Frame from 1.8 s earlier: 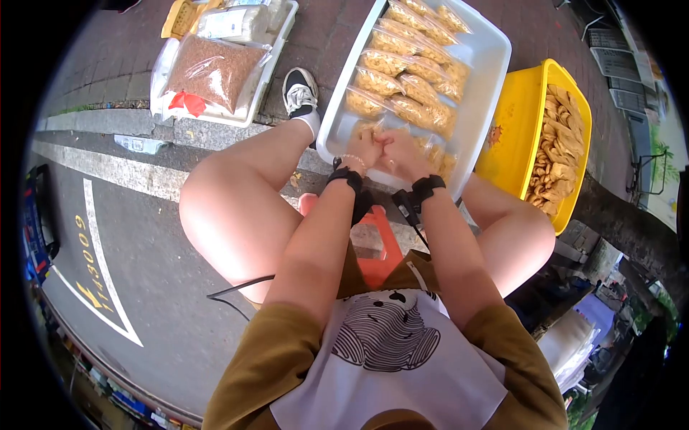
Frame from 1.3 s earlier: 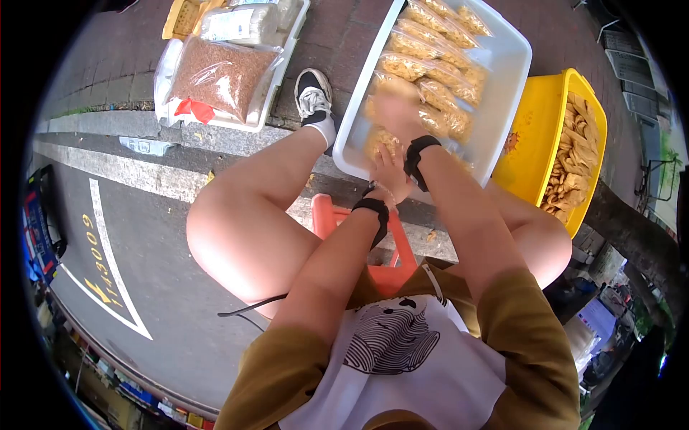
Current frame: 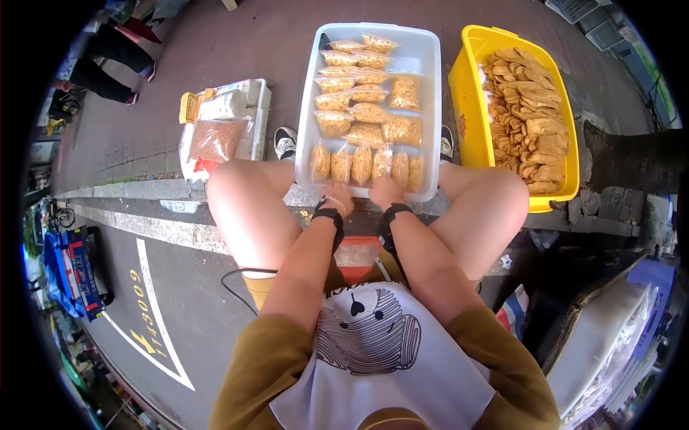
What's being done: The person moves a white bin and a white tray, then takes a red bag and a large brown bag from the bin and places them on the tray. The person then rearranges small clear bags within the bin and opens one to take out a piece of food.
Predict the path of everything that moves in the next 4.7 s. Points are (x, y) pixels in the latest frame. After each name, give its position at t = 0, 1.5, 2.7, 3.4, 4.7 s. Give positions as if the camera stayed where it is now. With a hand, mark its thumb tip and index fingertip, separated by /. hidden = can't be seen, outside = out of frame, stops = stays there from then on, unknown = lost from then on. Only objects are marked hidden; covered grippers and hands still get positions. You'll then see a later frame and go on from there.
small clear snack bag: (334, 123) (323, 113) (318, 120) stops
small clear snack bag: (368, 113) (368, 113) (359, 108) (359, 123) (356, 129)
small clear snack bag: (365, 134) (355, 128) (336, 118) (334, 127) (334, 127)
small clear snack bag: (403, 130) (403, 130) (403, 130) (401, 129) (382, 132)
left hand: (350, 198)/(342, 182) (334, 118)/(326, 110) (338, 129)/(341, 116) (358, 135)/(360, 121) (376, 142)/(384, 131)
right hand: (377, 186)/(378, 184) (353, 144)/(360, 119) (366, 117)/(370, 99) (377, 132)/(374, 120) (387, 129)/(389, 116)

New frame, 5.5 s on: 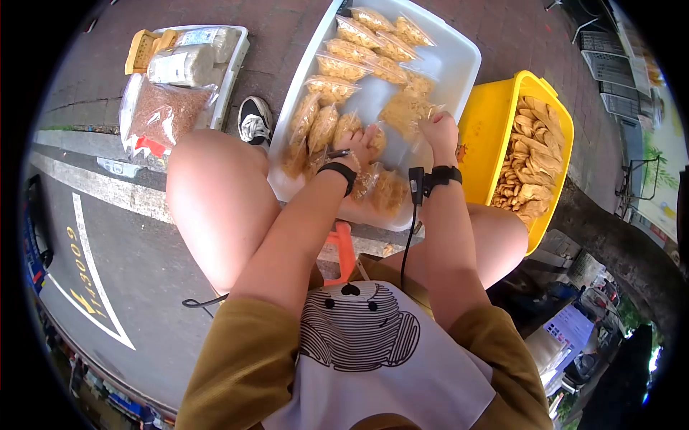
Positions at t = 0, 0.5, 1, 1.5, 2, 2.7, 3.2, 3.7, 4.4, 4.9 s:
small clear snack bag: (406, 114) (396, 153) (393, 151) stops
small clear snack bag: (419, 87) (419, 87) (410, 92) (402, 120) (417, 162) (408, 163) stops
left hand: (360, 159)/(375, 146) (386, 159)/(405, 143) (386, 170)/(396, 160) (380, 164)/(395, 158) (386, 167)/(390, 159) (387, 175)/(397, 165) (340, 122)/(342, 118) (289, 167)/(282, 163) (341, 210)/(339, 201) (339, 223)/(335, 210)
right hand: (424, 121)/(433, 122) (392, 147)/(389, 145) (421, 89)/(418, 81) (414, 111)/(417, 96) (423, 144)/(432, 136) (408, 155)/(410, 153) (415, 135)/(419, 135) (400, 173)/(398, 175) (348, 205)/(348, 198) (360, 220)/(367, 221)

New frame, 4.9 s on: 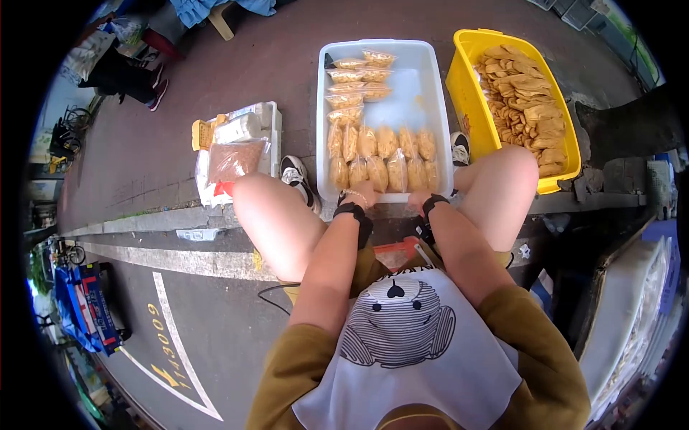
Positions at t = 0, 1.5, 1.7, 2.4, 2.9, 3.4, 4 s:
small clear snack bag: (346, 114) (346, 114) (346, 114) (346, 114) (348, 115) (350, 113) (392, 92)
small clear snack bag: (375, 91) (375, 91) (375, 91) (375, 91) (372, 92) (423, 109) (420, 111)
left hand: (379, 192)/(375, 187) (382, 181)/(384, 176) (378, 148)/(378, 140) (346, 123)/(341, 125) (336, 116)/(336, 116) (343, 117)/(346, 118) (386, 98)/(388, 92)
right hand: (408, 203)/(415, 203) (381, 193)/(385, 190) (371, 186)/(371, 182) (382, 81)/(386, 78) (381, 98)/(379, 98) (422, 109)/(425, 109) (420, 101)/(424, 107)

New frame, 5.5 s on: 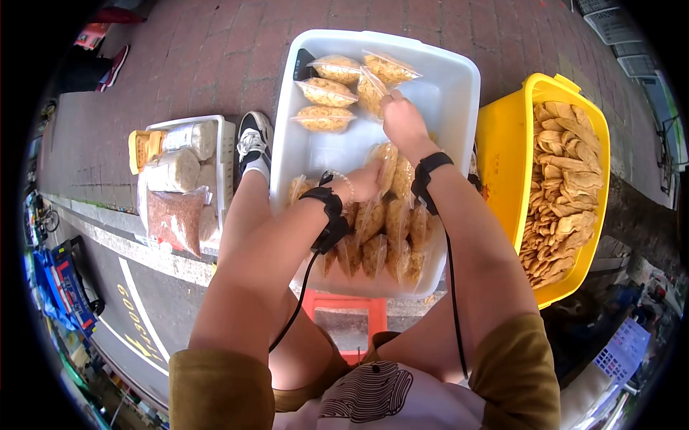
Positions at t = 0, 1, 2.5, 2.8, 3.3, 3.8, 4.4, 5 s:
white plastic bin: (375, 161) (375, 161) (375, 161) (375, 161) (375, 161) (337, 180) (346, 168) (352, 168)
small clear snack bag: (323, 118) (321, 140) hidden hidden (295, 202) hidden hidden hidden
small clear snack bag: (383, 167) hidden (357, 170) stops
small clear snack bag: (390, 69) (390, 69) (378, 73) (382, 84) (281, 129) (285, 154) (290, 180) (290, 180)
small clear snack bag: (372, 95) (348, 168) (331, 145) (319, 155) (266, 198) stops
left hand: (380, 181)/(377, 167) (310, 162)/(318, 142) (342, 175)/(327, 152) (339, 173)/(324, 149) (355, 194)/(331, 161) (236, 178)/(226, 163) (244, 145)/(234, 130) (267, 148)/(252, 131)
right hand: (388, 115)/(385, 108) (363, 168)/(366, 169) (385, 91)/(389, 76) (398, 104)/(398, 99) (299, 88)/(305, 94) (292, 163)/(291, 120) (320, 129)/(339, 120) (329, 126)/(352, 138)

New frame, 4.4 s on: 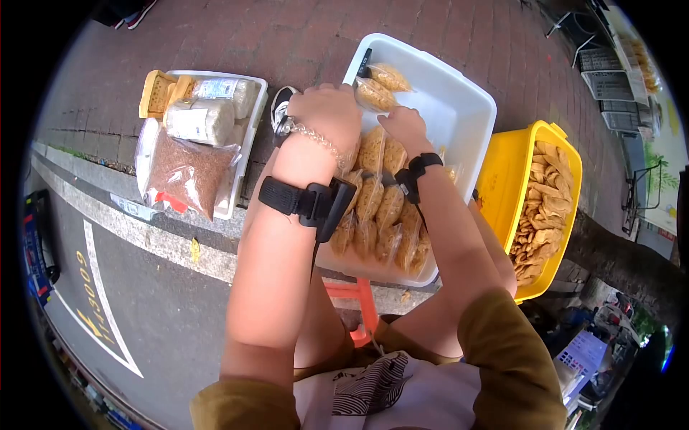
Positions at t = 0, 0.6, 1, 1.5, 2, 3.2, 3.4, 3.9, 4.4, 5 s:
white plastic bin: (404, 158) (406, 160) (408, 160) (406, 157) (404, 156) (403, 151) (402, 150) (402, 143) (407, 160) (397, 179)
black smartphone: (365, 63) (365, 63) (365, 63) (365, 63) (365, 63) (365, 63) (365, 63) (362, 62) (381, 69) (540, 274)
small clear snack bag: (375, 95) (375, 95) (375, 95) (375, 95) (375, 95) (360, 94) (362, 88) (372, 111) stops
left hand: (357, 110)/(341, 93) (374, 120)/(358, 101) (390, 135)/(374, 113) (371, 120)/(356, 100) (377, 115)/(359, 100) (384, 105)/(366, 83) (387, 107)/(370, 85) (383, 110)/(367, 93) (390, 112)/(374, 88) (359, 166)/(349, 141)
right hand: (377, 120)/(390, 118) (381, 121)/(390, 136) (396, 146)/(400, 156) (378, 126)/(381, 129) (397, 146)/(400, 151) (357, 101)/(370, 92) (359, 92)/(373, 87) (363, 73)/(369, 43) (397, 78)/(407, 47) (546, 319)/(553, 306)

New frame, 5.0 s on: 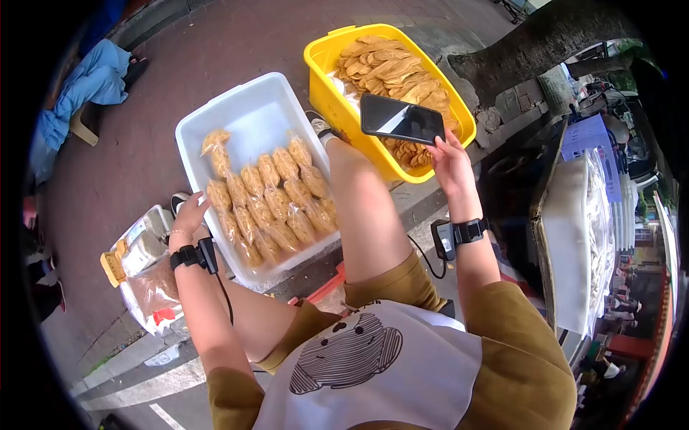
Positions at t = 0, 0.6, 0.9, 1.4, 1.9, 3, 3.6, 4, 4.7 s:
white plastic bin: (262, 181) (259, 179) (259, 182) (262, 178) (247, 171) (248, 169) (254, 166) (260, 178) (260, 178)
black smartphone: (402, 119) (411, 164) (411, 163) (411, 154) stops
small clear snack bag: (220, 161) (220, 161) (220, 161) (220, 161) (207, 167) stops
small yellow food piece: hidden hidden hidden hidden hidden hidden hidden (239, 107) (289, 272)
left hand: (209, 196)/(201, 190) (212, 206)/(207, 200) (217, 203)/(211, 200) (197, 191)/(189, 187) (172, 189)/(166, 186) (176, 186)/(171, 183) (186, 187)/(178, 182) (196, 175)/(189, 171) (290, 267)/(287, 256)
right hand: (438, 138)/(444, 124) (423, 183)/(437, 188) (428, 182)/(441, 188) (234, 80)/(239, 72) (198, 156)/(201, 148) (243, 132)/(242, 135) (285, 144)/(285, 142) (244, 114)/(240, 114) (301, 265)/(299, 255)

